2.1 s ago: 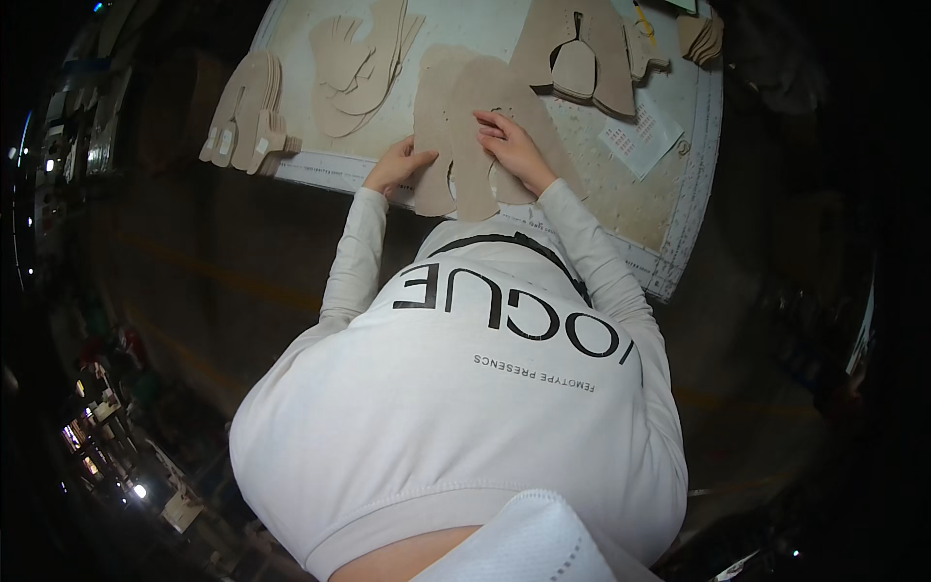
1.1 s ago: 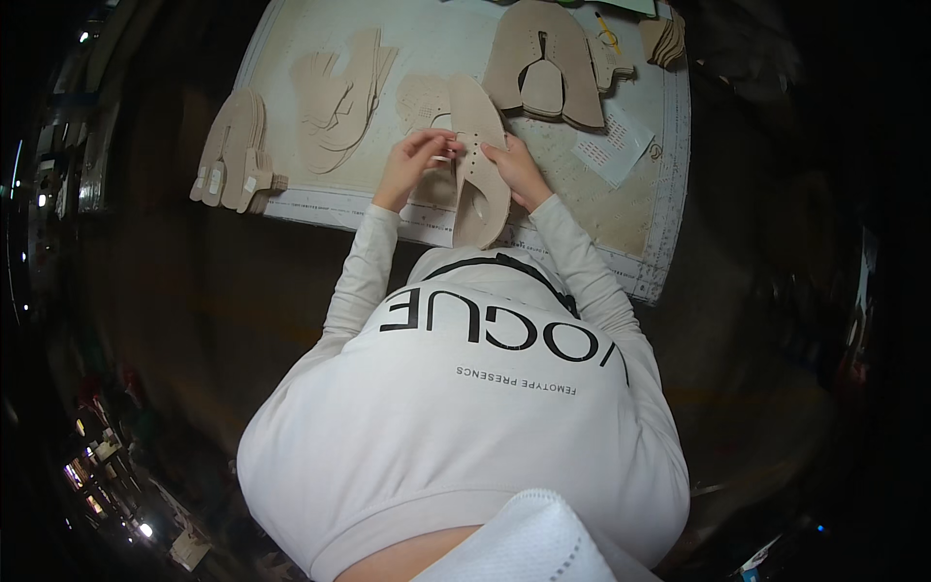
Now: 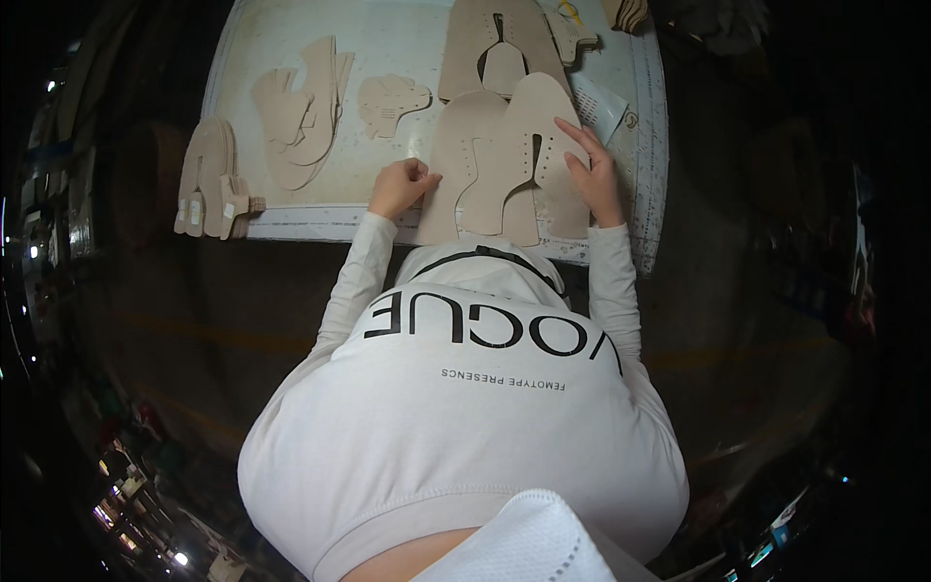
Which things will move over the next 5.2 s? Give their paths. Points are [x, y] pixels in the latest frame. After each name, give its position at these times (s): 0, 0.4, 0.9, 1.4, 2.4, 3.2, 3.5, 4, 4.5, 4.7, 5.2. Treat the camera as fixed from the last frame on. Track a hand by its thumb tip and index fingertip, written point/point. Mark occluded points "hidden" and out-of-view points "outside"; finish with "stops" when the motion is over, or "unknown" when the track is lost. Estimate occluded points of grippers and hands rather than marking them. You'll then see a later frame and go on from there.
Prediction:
large beige U-shaped shoe upper: [471, 150] [511, 201] stops
large beige U-shaped shoe upper: [538, 137] [641, 130] [501, 153] [617, 151] [569, 167] [578, 162] stops
small perforated T-shaped beige piece: [393, 97] [393, 97] [393, 97] [393, 97] [402, 98] [526, 167] [536, 165] [493, 143] [532, 151] [529, 150] [521, 149]
small perforated T-shaped beige piece: hidden hidden hidden hidden hidden hidden [542, 194] [556, 188] [560, 136] [555, 135] [578, 136]
left hand: [434, 181]/[425, 175] [477, 177]/[477, 150] [433, 142]/[441, 134] [482, 178]/[495, 148] [396, 103]/[363, 96] [493, 186]/[490, 185] [518, 173]/[541, 163] [482, 156]/[480, 140] [521, 174]/[522, 165] [519, 172]/[523, 161] [512, 159]/[514, 157]
right hand: [569, 155]/[560, 122] [656, 171]/[661, 122] [581, 148]/[594, 127] [648, 147]/[654, 135] [598, 174]/[604, 155] [574, 190]/[577, 187] [520, 205]/[539, 196] [569, 178]/[574, 179] [581, 134]/[581, 117] [575, 133]/[573, 118] [612, 129]/[618, 113]

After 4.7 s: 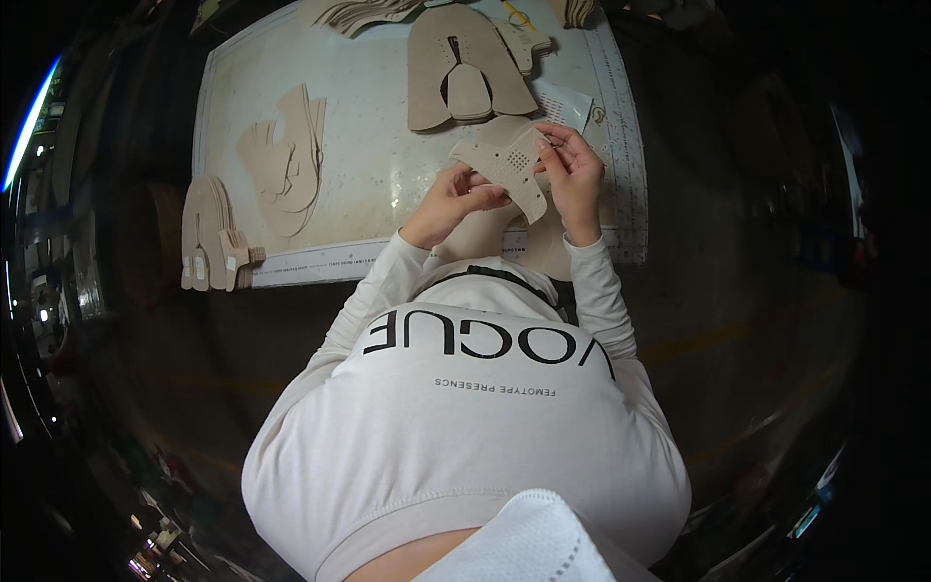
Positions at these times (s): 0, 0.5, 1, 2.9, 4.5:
small perforated T-shaped beige piece: [502, 164] [494, 165] [502, 162] [486, 175] [499, 182]
small perforated T-shaped beige piece: [524, 145] [545, 142] [512, 154] [493, 178] [524, 191]
thick bundle of T-shaped beige pieces: [239, 256] [239, 256] [239, 256] [239, 256] [298, 238]
left hand: [495, 188]/[498, 176] [487, 176]/[488, 174] [474, 164]/[482, 160] [463, 179]/[468, 185] [279, 230]/[292, 220]
right hand: [542, 139]/[538, 125] [577, 128]/[580, 111] [518, 141]/[522, 155] [558, 105]/[558, 87] [533, 118]/[528, 105]

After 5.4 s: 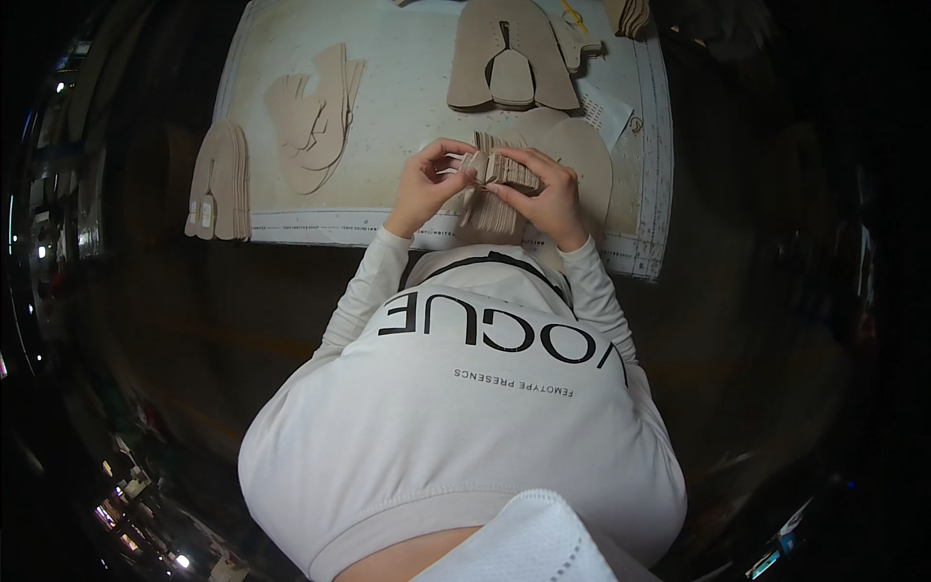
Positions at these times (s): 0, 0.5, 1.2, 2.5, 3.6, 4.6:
small perforated T-shaped beige piece: hidden hidden hidden hidden [483, 149] [571, 176]
thick bundle of T-shaped beige pieces: [495, 182] [487, 174] [489, 172] [456, 168] [473, 183] [434, 155]
yellow rubber band: hidden [486, 187] [486, 184] [564, 132] [501, 173] hidden
left hand: [476, 174]/[474, 154] [447, 166]/[444, 143] [418, 169]/[429, 141] [421, 145]/[470, 144] [460, 158]/[491, 168] [418, 142]/[442, 142]
right hand: [498, 186]/[501, 152] [502, 186]/[508, 150] [506, 178]/[510, 141] [568, 147]/[561, 164] [497, 183]/[505, 169] [588, 188]/[599, 165]

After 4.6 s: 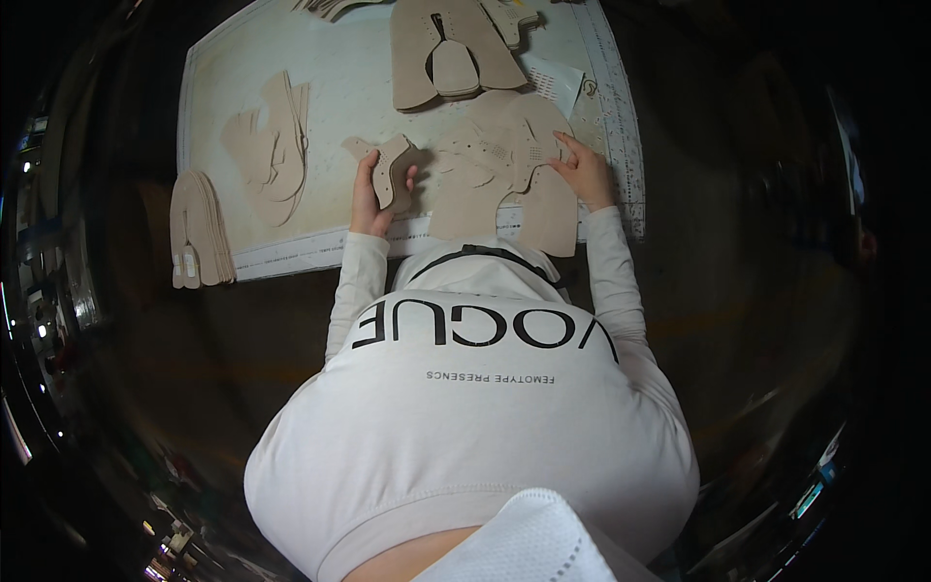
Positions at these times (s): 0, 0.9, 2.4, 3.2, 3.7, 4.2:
thick bundle of T-shaped beige pieces: [387, 163] [401, 161] [440, 170] [471, 195] [452, 154] [437, 154]
yellow rubber band: hidden hidden [496, 145] [523, 166] [424, 140] [448, 145]
left hand: [374, 153]/[399, 147] [391, 160]/[415, 148] [403, 160]/[458, 146] [458, 190]/[483, 177] [450, 157]/[436, 135] [468, 175]/[422, 138]
right hand: [554, 161]/[561, 136] [546, 137]/[558, 125] [502, 155]/[479, 112] [518, 142]/[469, 123] [475, 149]/[478, 125] [482, 154]/[489, 150]

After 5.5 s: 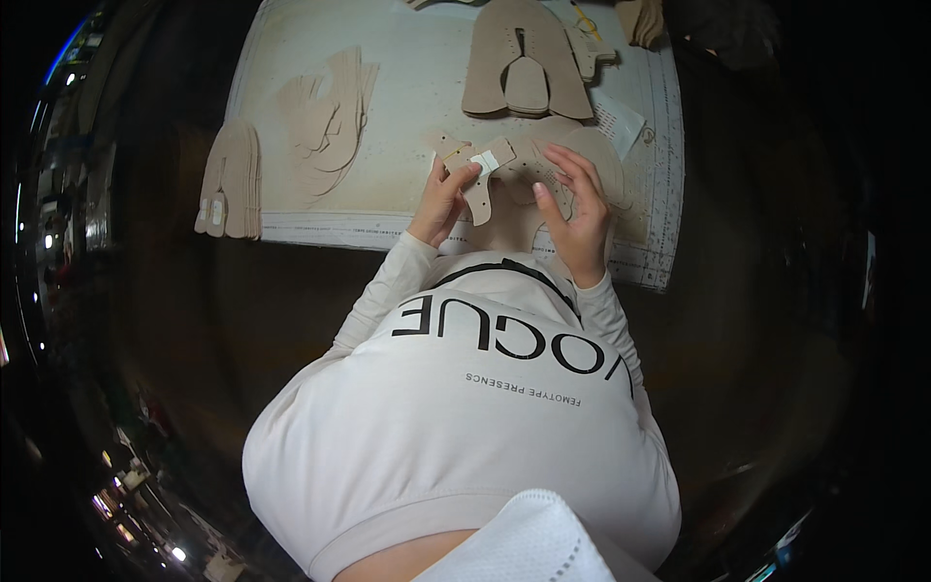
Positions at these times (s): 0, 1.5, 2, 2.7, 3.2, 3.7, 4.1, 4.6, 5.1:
small perforated T-shaped beige piece: hidden [551, 161] [567, 25] [607, 4] [611, 8] [614, 15] stops
thick bundle of T-shaped beige pieces: [474, 167] [262, 204] stops
rounded beige shoe tongue piece: hidden [519, 173] [519, 173] [519, 173] [519, 173] [519, 173] [524, 181] [524, 172] [576, 160]
rounded beige shoe tongue piece: hidden hidden hidden hidden hidden hidden [501, 186] [503, 179] [503, 148]
left hand: [467, 165]/[459, 145] [470, 154]/[473, 147] [468, 156]/[473, 151] [466, 158]/[471, 152] [466, 157]/[471, 151] [504, 160]/[502, 146] [503, 168]/[500, 164] [500, 206]/[501, 161] [490, 135]/[500, 134]
right hand: [543, 186]/[551, 157] [545, 185]/[549, 161] [584, 38]/[581, 26] [615, 0]/outside [602, 22]/[602, 10] [610, 219]/[607, 191] [599, 222]/[597, 199] [543, 192]/[535, 173] [591, 151]/[592, 140]

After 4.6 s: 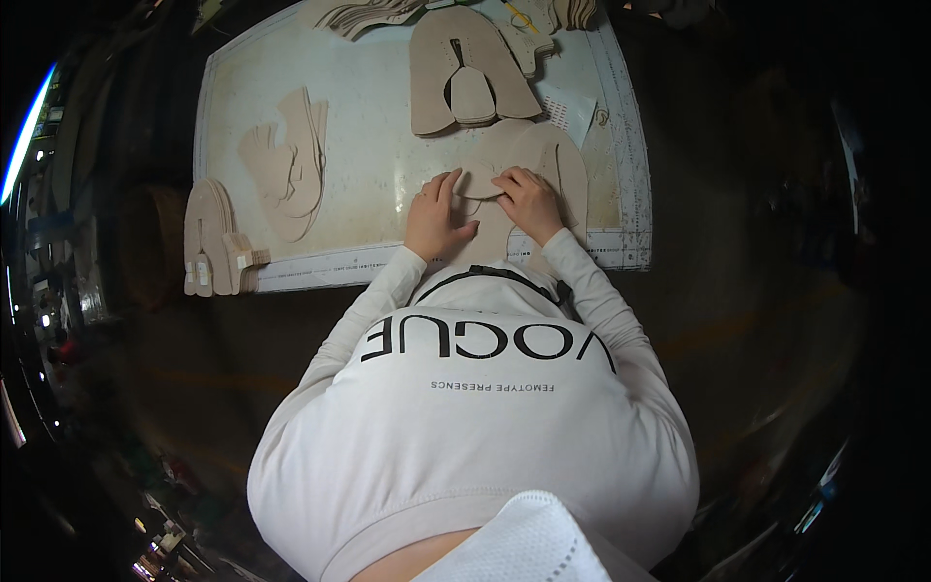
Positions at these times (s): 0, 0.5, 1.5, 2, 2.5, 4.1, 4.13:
small perforated T-shaped beige piece: [550, 164] [550, 164] [550, 164] [533, 186] [554, 182] [477, 128] [479, 127]
small perforated T-shaped beige piece: hidden hidden hidden [543, 190] [566, 182] [520, 87] [512, 94]
rounded beige shoe tongue piece: [484, 180] [530, 159] [474, 93] stops
rounded beige shoe tongue piece: [465, 192] [458, 162] [473, 98] stops
left hand: [469, 218]/[460, 175] [444, 152]/[454, 148] [434, 168]/[440, 160] [444, 180]/[452, 175] [473, 184]/[482, 180] [480, 144]/[481, 126] [481, 144]/[483, 125]
right hand: [508, 196]/[496, 179] [544, 147]/[542, 136] [491, 85]/[491, 75] [534, 184]/[528, 164] [546, 200]/[544, 181] [545, 83]/[543, 76] [539, 86]/[534, 80]

